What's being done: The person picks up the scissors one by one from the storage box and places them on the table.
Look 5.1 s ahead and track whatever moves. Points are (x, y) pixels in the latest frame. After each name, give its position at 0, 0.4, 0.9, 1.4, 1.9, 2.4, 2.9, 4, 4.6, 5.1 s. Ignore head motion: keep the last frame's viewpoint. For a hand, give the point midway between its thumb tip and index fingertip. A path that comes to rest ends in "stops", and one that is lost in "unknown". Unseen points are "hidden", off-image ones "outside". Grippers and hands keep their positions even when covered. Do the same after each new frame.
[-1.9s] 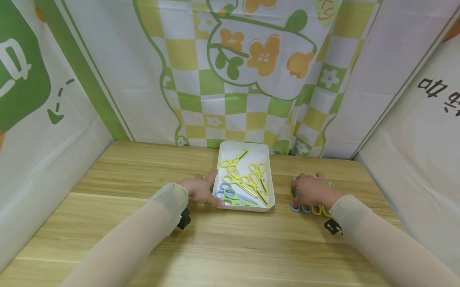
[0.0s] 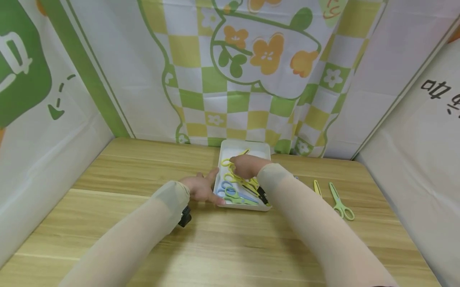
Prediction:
yellow scissors: (239, 181) (239, 181) (241, 176) (243, 170) (239, 161) (246, 171) (246, 172) (245, 169) (262, 158) (291, 175)
right hand: (226, 164) (226, 167) (228, 169) (240, 159) (247, 148) (249, 155) (245, 164) (250, 162) (269, 162) (294, 183)

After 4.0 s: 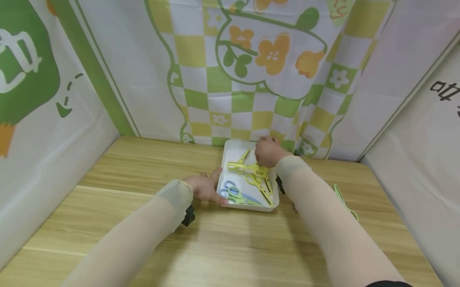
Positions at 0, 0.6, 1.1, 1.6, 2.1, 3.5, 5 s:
yellow scissors: (249, 169) (266, 158) (296, 176) (293, 210) (294, 220) stops
right hand: (254, 163) (273, 162) (298, 185) (299, 214) (297, 223) (287, 236) (253, 190)

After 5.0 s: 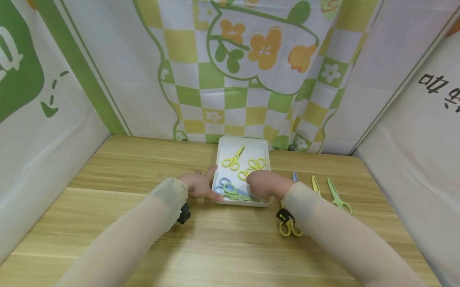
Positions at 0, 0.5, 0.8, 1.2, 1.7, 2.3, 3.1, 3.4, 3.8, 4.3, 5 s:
yellow scissors: (234, 159) (234, 159) (233, 158) (232, 160) (232, 161) (238, 156) (265, 180) (277, 196) (280, 217) (273, 234) (268, 232)
right hand: (248, 187) (237, 164) (233, 163) (233, 165) (233, 165) (243, 159) (275, 190) (283, 208) (287, 227) (280, 239) (272, 233)

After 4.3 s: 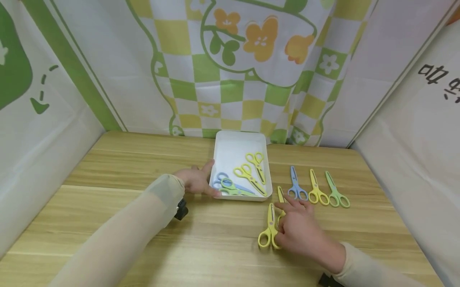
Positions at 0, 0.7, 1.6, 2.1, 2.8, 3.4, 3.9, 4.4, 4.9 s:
right hand: (277, 234) (270, 229) (250, 177) stops

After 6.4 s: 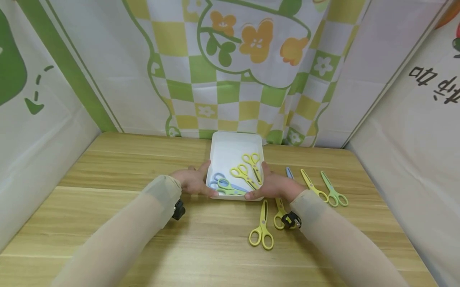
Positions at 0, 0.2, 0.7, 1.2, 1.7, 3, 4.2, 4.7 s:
yellow scissors: (244, 176) (244, 176) (244, 176) (244, 178) (240, 174) (240, 176) (223, 175) (224, 211)
left hand: (208, 175) (208, 175) (235, 180) (229, 190) (229, 161) (225, 162) (200, 177) (201, 210)

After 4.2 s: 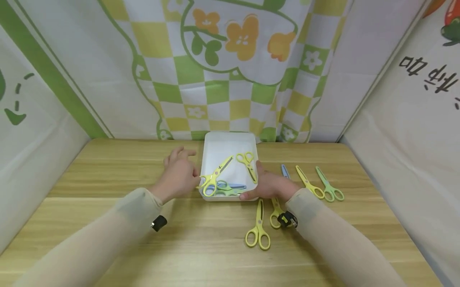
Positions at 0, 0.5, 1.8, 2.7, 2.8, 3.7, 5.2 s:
yellow scissors: (215, 176) (217, 213) (223, 227) (234, 228) stops
left hand: (192, 180) (193, 213) (213, 238) (226, 237) (226, 238) (223, 196) (219, 173)

